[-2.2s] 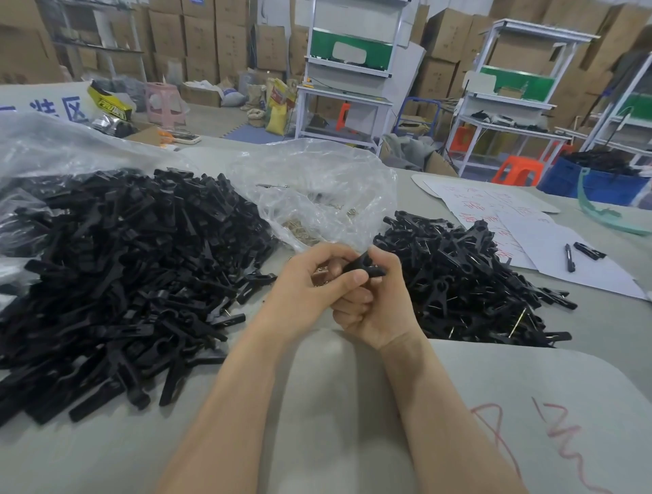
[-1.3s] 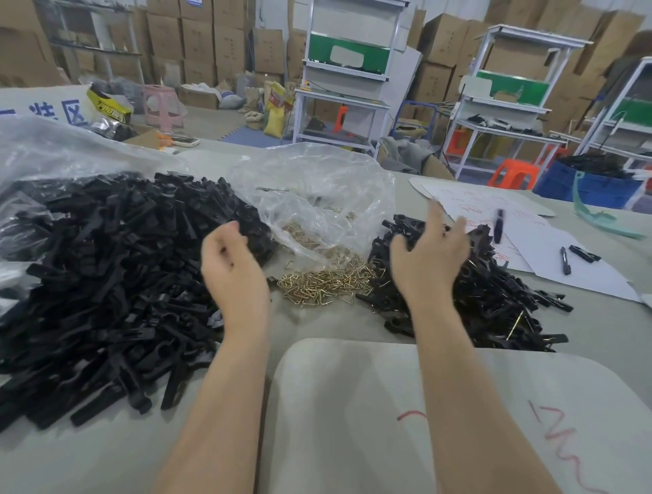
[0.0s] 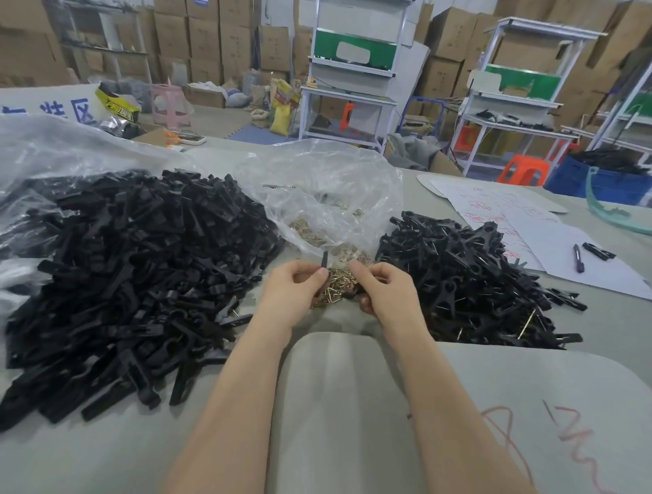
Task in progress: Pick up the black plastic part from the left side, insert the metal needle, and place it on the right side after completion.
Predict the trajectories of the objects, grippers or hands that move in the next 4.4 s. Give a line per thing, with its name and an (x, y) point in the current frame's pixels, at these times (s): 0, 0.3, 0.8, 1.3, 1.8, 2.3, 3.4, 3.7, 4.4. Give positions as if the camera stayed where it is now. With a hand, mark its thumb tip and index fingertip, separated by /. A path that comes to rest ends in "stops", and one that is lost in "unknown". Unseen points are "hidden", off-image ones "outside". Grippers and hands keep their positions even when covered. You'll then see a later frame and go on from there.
black plastic clip: (324, 265) (335, 271) (336, 267) (338, 266) (342, 259) (296, 246) (343, 273) (343, 276) (362, 273)
brass metal spring needle: hidden hidden hidden hidden hidden hidden (357, 271) (354, 274) (372, 271)
left hand: (324, 273)/(324, 270) (328, 274)/(328, 268) (328, 275)/(330, 269) (333, 273)/(332, 265) (338, 262)/(345, 265) (295, 247)/(307, 253) (339, 282)/(344, 270) (340, 286)/(344, 275) (370, 284)/(374, 259)
right hand: (348, 261)/(356, 279) (347, 274)/(350, 260) (339, 273)/(338, 258) (339, 271)/(346, 257) (339, 264)/(344, 266) (322, 297)/(330, 290) (358, 256)/(358, 260) (354, 264)/(355, 268) (360, 254)/(337, 280)

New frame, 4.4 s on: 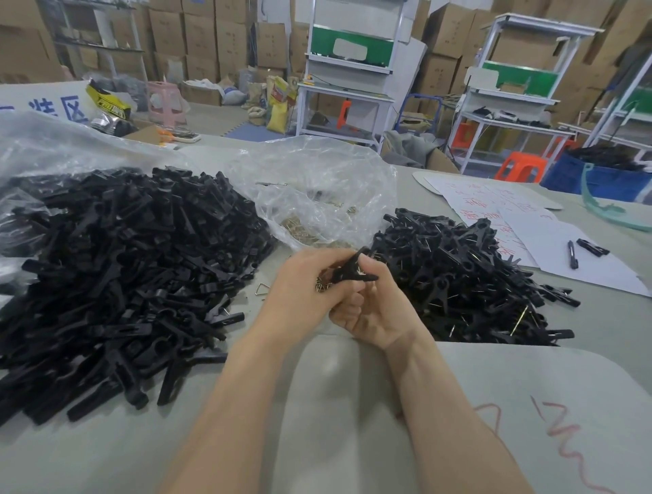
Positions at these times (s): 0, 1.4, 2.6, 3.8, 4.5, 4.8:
left hand: (361, 281)/(364, 257) (193, 237)/(190, 219) (312, 268)/(324, 259) (309, 272)/(319, 263) (318, 268)/(321, 262) (318, 265)/(321, 262)
right hand: (350, 251)/(328, 278) (235, 276)/(238, 267) (326, 271)/(318, 265) (312, 273)/(318, 273) (329, 268)/(325, 254) (332, 266)/(327, 253)

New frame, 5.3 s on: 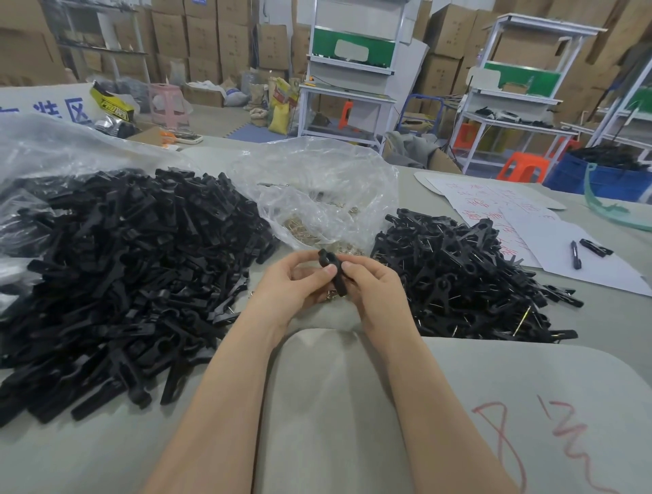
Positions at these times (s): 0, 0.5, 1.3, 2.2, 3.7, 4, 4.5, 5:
black plastic clip: (333, 271) (287, 234) (317, 245) (345, 268) (369, 262) (369, 276) (357, 279) (357, 281)
brass metal spring needle: hidden hidden (345, 264) (359, 266) (378, 252) hidden hidden hidden
left hand: (333, 269)/(331, 257) (281, 242)/(289, 241) (310, 255)/(313, 251) (341, 275)/(343, 261) (358, 269)/(358, 257) (370, 277)/(363, 276) (358, 286)/(361, 274) (355, 291)/(355, 277)
right hand: (341, 266)/(328, 258) (310, 297)/(323, 278) (352, 263)/(350, 259) (360, 263)/(363, 269) (377, 243)/(324, 229) (355, 248)/(334, 257) (340, 263)/(333, 291) (347, 269)/(339, 294)

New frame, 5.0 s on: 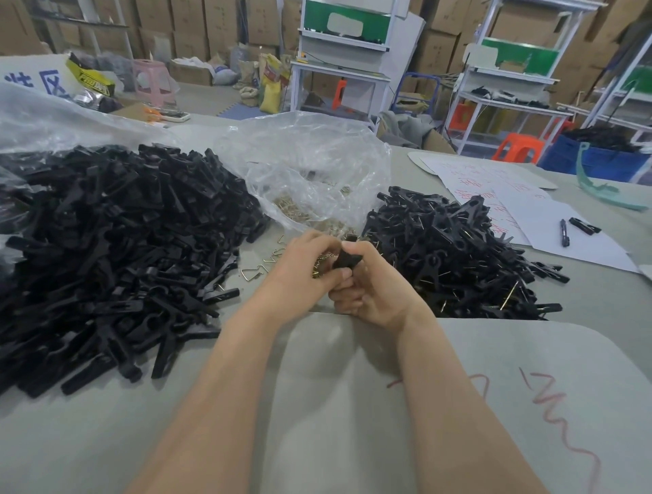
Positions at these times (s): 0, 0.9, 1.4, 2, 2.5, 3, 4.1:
black plastic clip: (346, 258) (346, 259) (331, 260) hidden hidden hidden hidden
left hand: (345, 268)/(345, 254) (348, 270)/(344, 259) (336, 272)/(333, 253) (164, 223)/(173, 207) (166, 226)/(169, 208) (173, 226)/(172, 209) (298, 245)/(312, 250)
right hand: (337, 246)/(328, 270) (338, 249)/(327, 263) (320, 246)/(321, 269) (238, 244)/(236, 229) (222, 255)/(222, 245) (232, 250)/(231, 243) (319, 244)/(318, 232)

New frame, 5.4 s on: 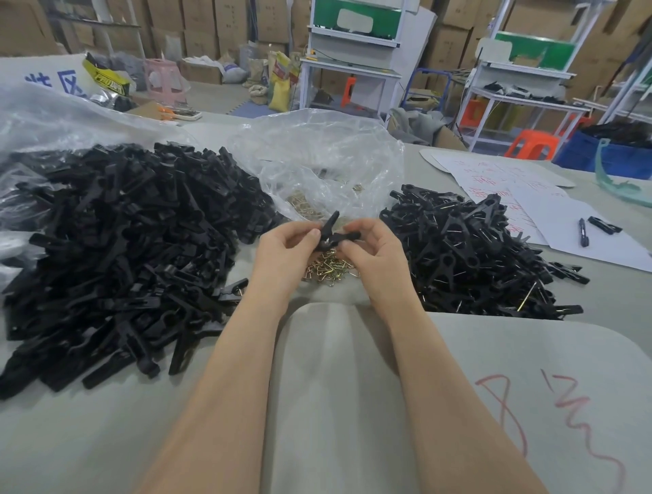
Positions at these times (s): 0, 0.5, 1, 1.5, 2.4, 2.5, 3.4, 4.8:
black plastic clip: (331, 236) (335, 237) (307, 213) (281, 208) (311, 226) (315, 229) (325, 241) (360, 237)
brass metal spring needle: hidden hidden hidden (327, 271) (343, 244) (346, 239) (347, 236) (371, 233)
left hand: (315, 235)/(325, 227) (321, 236)/(332, 231) (303, 224)/(306, 221) (285, 218)/(287, 221) (317, 240)/(316, 236) (321, 243)/(318, 240) (323, 252)/(327, 237) (357, 251)/(360, 232)
right hand: (340, 245)/(341, 231) (342, 248)/(340, 235) (343, 237)/(343, 215) (329, 263)/(329, 260) (349, 247)/(343, 241) (349, 244)/(346, 238) (349, 231)/(350, 236) (368, 220)/(336, 232)

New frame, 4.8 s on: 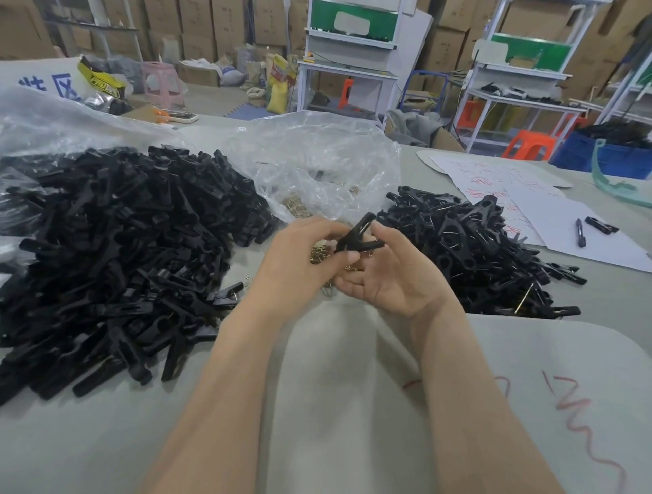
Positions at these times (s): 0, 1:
right hand: (363, 223)/(331, 234) (361, 221)/(324, 249)

